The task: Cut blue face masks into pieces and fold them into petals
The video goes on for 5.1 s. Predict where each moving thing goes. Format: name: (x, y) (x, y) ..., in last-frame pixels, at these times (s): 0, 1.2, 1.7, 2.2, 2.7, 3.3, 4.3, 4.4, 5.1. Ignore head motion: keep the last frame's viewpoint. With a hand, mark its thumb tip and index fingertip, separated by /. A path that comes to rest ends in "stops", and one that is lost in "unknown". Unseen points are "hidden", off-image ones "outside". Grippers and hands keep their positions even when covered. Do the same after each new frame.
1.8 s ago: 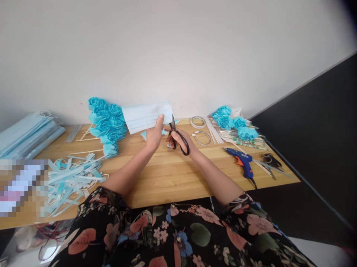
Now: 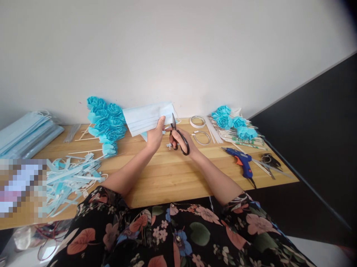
left hand: (163, 115)/(161, 127) (163, 115)/(160, 128) (164, 115)/(161, 128) (165, 118)/(163, 129) (167, 119)/(165, 120) (169, 120)/(166, 121) (164, 118)/(162, 123) (164, 118)/(162, 122) (166, 119)/(163, 127)
right hand: (172, 130)/(166, 133) (172, 129)/(166, 134) (171, 130)/(167, 136) (173, 130)/(166, 133) (174, 129)/(166, 133) (174, 129)/(168, 134) (173, 129)/(171, 136) (173, 129)/(171, 135) (176, 127)/(174, 136)

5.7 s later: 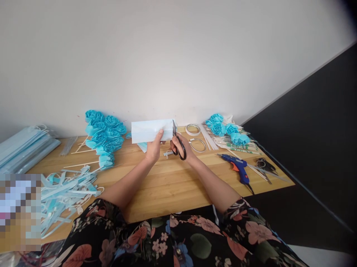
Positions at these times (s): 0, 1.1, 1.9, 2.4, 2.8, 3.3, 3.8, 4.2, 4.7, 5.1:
light blue face mask: (152, 131) (154, 132) (153, 131) (143, 122) (138, 115) (133, 112) (145, 115) (149, 116) stops
large black-handled scissors: (177, 140) (178, 140) (177, 139) (173, 142) (170, 147) (169, 149) (172, 146) (174, 144) stops
left hand: (162, 129)/(161, 136) (164, 131)/(162, 139) (163, 130)/(161, 134) (154, 122)/(151, 119) (150, 119)/(148, 117) (147, 117)/(143, 115) (154, 120)/(154, 121) (160, 126)/(157, 123) stops
right hand: (172, 135)/(172, 143) (172, 136)/(174, 144) (171, 136)/(175, 144) (167, 139)/(165, 140) (161, 146)/(160, 146) (159, 151)/(161, 149) (162, 144)/(163, 145) (164, 142)/(163, 142) stops

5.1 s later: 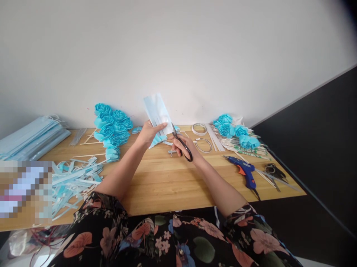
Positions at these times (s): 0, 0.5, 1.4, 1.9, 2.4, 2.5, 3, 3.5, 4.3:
left hand: (169, 124)/(166, 122) (168, 124)/(165, 121) (167, 124)/(165, 121) (167, 123)/(164, 121) (169, 125)/(167, 114) (170, 126)/(168, 116) (172, 127)/(170, 121) (172, 127)/(170, 122) (174, 129)/(171, 126)
right hand: (172, 139)/(169, 141) (172, 138)/(169, 141) (172, 138)/(169, 142) (171, 139)/(168, 142) (170, 141)/(167, 141) (170, 140)/(167, 140) (171, 135)/(173, 142) (170, 135)/(174, 140) (171, 137)/(176, 143)

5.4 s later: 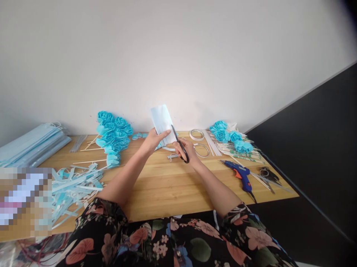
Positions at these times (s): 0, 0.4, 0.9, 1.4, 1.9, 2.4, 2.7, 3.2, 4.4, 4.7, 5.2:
light blue face mask: (163, 125) (161, 126) (165, 129) (166, 130) (166, 130) (165, 130) (165, 130) (165, 130) (166, 136) stops

